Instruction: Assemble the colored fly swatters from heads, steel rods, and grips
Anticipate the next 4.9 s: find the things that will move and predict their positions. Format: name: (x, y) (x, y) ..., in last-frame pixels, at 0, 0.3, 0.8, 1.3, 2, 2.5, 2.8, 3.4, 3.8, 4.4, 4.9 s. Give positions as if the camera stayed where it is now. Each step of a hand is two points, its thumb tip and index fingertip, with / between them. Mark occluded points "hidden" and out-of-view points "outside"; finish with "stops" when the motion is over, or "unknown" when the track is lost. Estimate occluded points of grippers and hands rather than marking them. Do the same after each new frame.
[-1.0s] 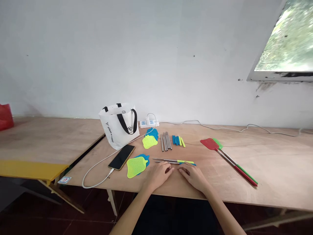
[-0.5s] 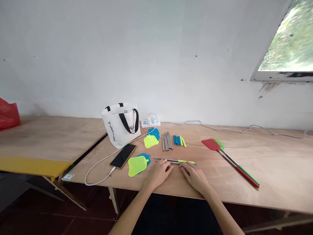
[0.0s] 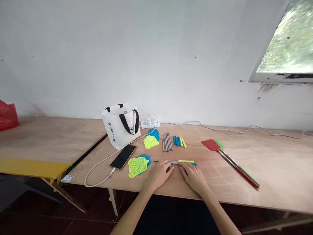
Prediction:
yellow fly swatter head: (137, 166) (137, 166) (137, 166) (137, 166) (137, 166) (143, 164) (150, 151) (150, 150) stops
steel rod with yellow grip: (175, 161) (175, 161) (175, 161) (175, 161) (175, 161) (178, 161) (181, 160) (184, 157) (180, 158) stops
left hand: (173, 167)/(171, 172) (173, 167)/(171, 172) (173, 167)/(171, 172) (173, 167)/(171, 172) (158, 163)/(158, 158) (141, 166)/(142, 150) (150, 153)/(147, 145) (149, 144)/(148, 143) unknown
right hand: (182, 167)/(179, 167) (182, 167)/(179, 167) (182, 167)/(179, 168) (182, 167)/(180, 169) (182, 167)/(180, 160) (184, 166)/(182, 164) (187, 163)/(185, 163) (189, 163)/(184, 155) (187, 165)/(181, 157) (188, 165)/(182, 156) (192, 167)/(181, 156)

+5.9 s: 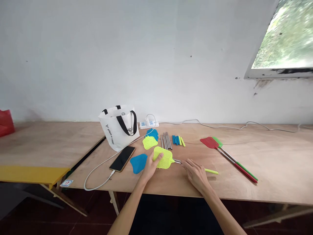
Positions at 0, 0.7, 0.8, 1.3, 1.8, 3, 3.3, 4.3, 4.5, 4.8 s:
yellow fly swatter head: (163, 157) (155, 156) (153, 155) (154, 154) (158, 150) (158, 155) stops
blue fly swatter head: (139, 163) (139, 163) (139, 163) (143, 162) (144, 168) (148, 152) (148, 153) (149, 153) (148, 154) (155, 157)
steel rod with yellow grip: (195, 166) (189, 166) (186, 163) (185, 161) (186, 160) (185, 163) stops
left hand: (165, 155)/(163, 153) (160, 154)/(156, 152) (156, 152)/(153, 150) (149, 166)/(147, 156) (144, 174)/(147, 163) (149, 145)/(149, 143) (150, 146)/(149, 144) (151, 148)/(150, 145) (153, 148)/(151, 147) (158, 150)/(157, 150)
right hand: (186, 165)/(181, 166) (182, 165)/(177, 161) (183, 164)/(178, 159) (187, 162)/(184, 164) (192, 164)/(183, 158) (186, 162)/(180, 156) (185, 163)/(178, 158) stops

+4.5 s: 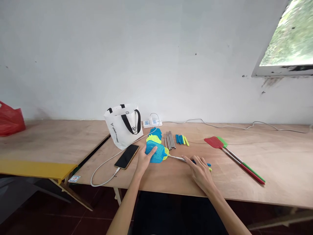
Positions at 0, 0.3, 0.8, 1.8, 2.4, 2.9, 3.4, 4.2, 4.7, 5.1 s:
yellow fly swatter head: (166, 153) (166, 153) (166, 153) (166, 153) (166, 153) (166, 153) (163, 150) (155, 151) stops
blue fly swatter head: (156, 152) (162, 154) (171, 160) (166, 162) (160, 159) (158, 159) (153, 158) stops
steel rod with yellow grip: (188, 162) (188, 162) (188, 162) (188, 162) (188, 162) (188, 162) (188, 161) (183, 157) stops
steel rod with blue grip: (187, 161) (192, 164) (201, 167) (195, 169) (195, 168) (196, 171) (186, 166) (184, 162) stops
left hand: (157, 147)/(155, 146) (162, 149)/(161, 149) (172, 154)/(170, 157) (168, 157)/(167, 148) (172, 164)/(174, 168) (174, 164)/(176, 167) (167, 161)/(168, 163) (164, 160)/(165, 160) (174, 163)/(172, 167) (177, 167)/(174, 172)
right hand: (194, 164)/(182, 156) (186, 165)/(181, 158) (188, 164)/(181, 161) (182, 166)/(178, 165) (183, 168)/(181, 169) (181, 168)/(179, 167) (184, 165)/(184, 165) (191, 163)/(185, 160) (188, 164)/(184, 161) (185, 166)/(182, 167)

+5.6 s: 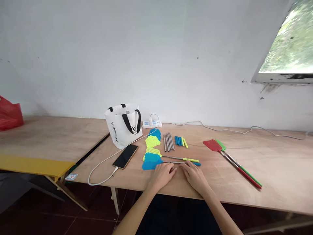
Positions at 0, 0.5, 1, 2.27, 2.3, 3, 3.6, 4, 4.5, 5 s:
blue fly swatter head: (152, 161) (152, 161) (152, 161) (152, 151) (153, 150) (123, 142) (153, 153) (151, 155) (113, 144) (136, 150)
steel rod with blue grip: (181, 163) (181, 163) (182, 163) (182, 162) (183, 161) (180, 154) (189, 166) (184, 167) (182, 153) (186, 161)
left hand: (176, 169)/(172, 173) (176, 169)/(172, 174) (176, 169)/(172, 174) (174, 159)/(175, 168) (173, 157)/(175, 164) (143, 143)/(145, 146) (169, 156)/(174, 159) (170, 158)/(175, 162) (129, 143)/(135, 148) (163, 153)/(169, 155)
right hand: (185, 168)/(180, 168) (193, 172)/(189, 174) (192, 171)/(188, 175) (186, 163)/(183, 164) (186, 163)/(183, 163) (198, 159)/(197, 160) (186, 165)/(183, 163) (181, 166)/(179, 169) (214, 159)/(214, 161) (193, 164)/(192, 165)

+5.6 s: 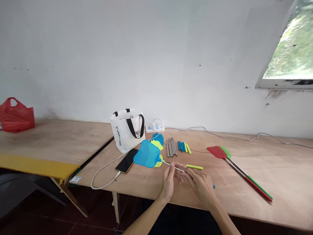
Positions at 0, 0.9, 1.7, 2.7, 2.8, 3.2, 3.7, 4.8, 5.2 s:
yellow fly swatter head: (159, 161) (159, 161) (159, 161) (159, 161) (157, 156) (165, 142) (147, 152) (143, 150) (122, 145)
blue fly swatter head: (147, 154) (141, 149) (161, 159) (160, 163) stops
steel rod with yellow grip: (185, 165) (185, 165) (185, 165) (185, 165) (186, 163) (191, 154) (180, 162) (183, 166) (181, 158)
steel rod with blue grip: (185, 172) (188, 163) (189, 171) (187, 172) (188, 173) (186, 171) stops
left hand: (175, 163)/(182, 166) (155, 151)/(159, 156) (179, 163)/(183, 165) (183, 177)/(187, 173) (183, 177)/(187, 173) (182, 176)/(186, 172) (168, 155)/(174, 156) (164, 154)/(170, 162) (142, 146)/(145, 154)
right hand: (185, 173)/(182, 172) (202, 168)/(200, 169) (187, 172)/(183, 168) (200, 166)/(196, 167) (200, 165)/(197, 166) (206, 162)/(204, 160) (195, 168)/(189, 165) (192, 171)/(191, 174) (206, 164)/(204, 170)

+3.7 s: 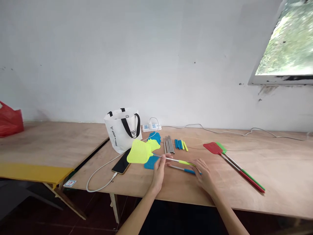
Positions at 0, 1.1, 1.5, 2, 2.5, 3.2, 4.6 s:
yellow fly swatter head: (140, 152) (134, 151) (111, 146) (133, 152) (148, 156) (119, 149) (129, 149)
steel rod with yellow grip: (176, 161) (179, 164) (177, 156) (183, 162) (182, 170) (182, 158) (181, 159)
left hand: (164, 154)/(171, 155) (160, 153)/(166, 160) (137, 146)/(141, 154) (158, 154)/(168, 157) (170, 159)/(179, 165) (142, 147)/(152, 151) (153, 149)/(160, 151)
right hand: (192, 165)/(186, 162) (188, 168)/(188, 172) (202, 161)/(201, 167) (192, 166)/(190, 168) (181, 170)/(179, 172) (205, 163)/(205, 163) (199, 163)/(198, 165)

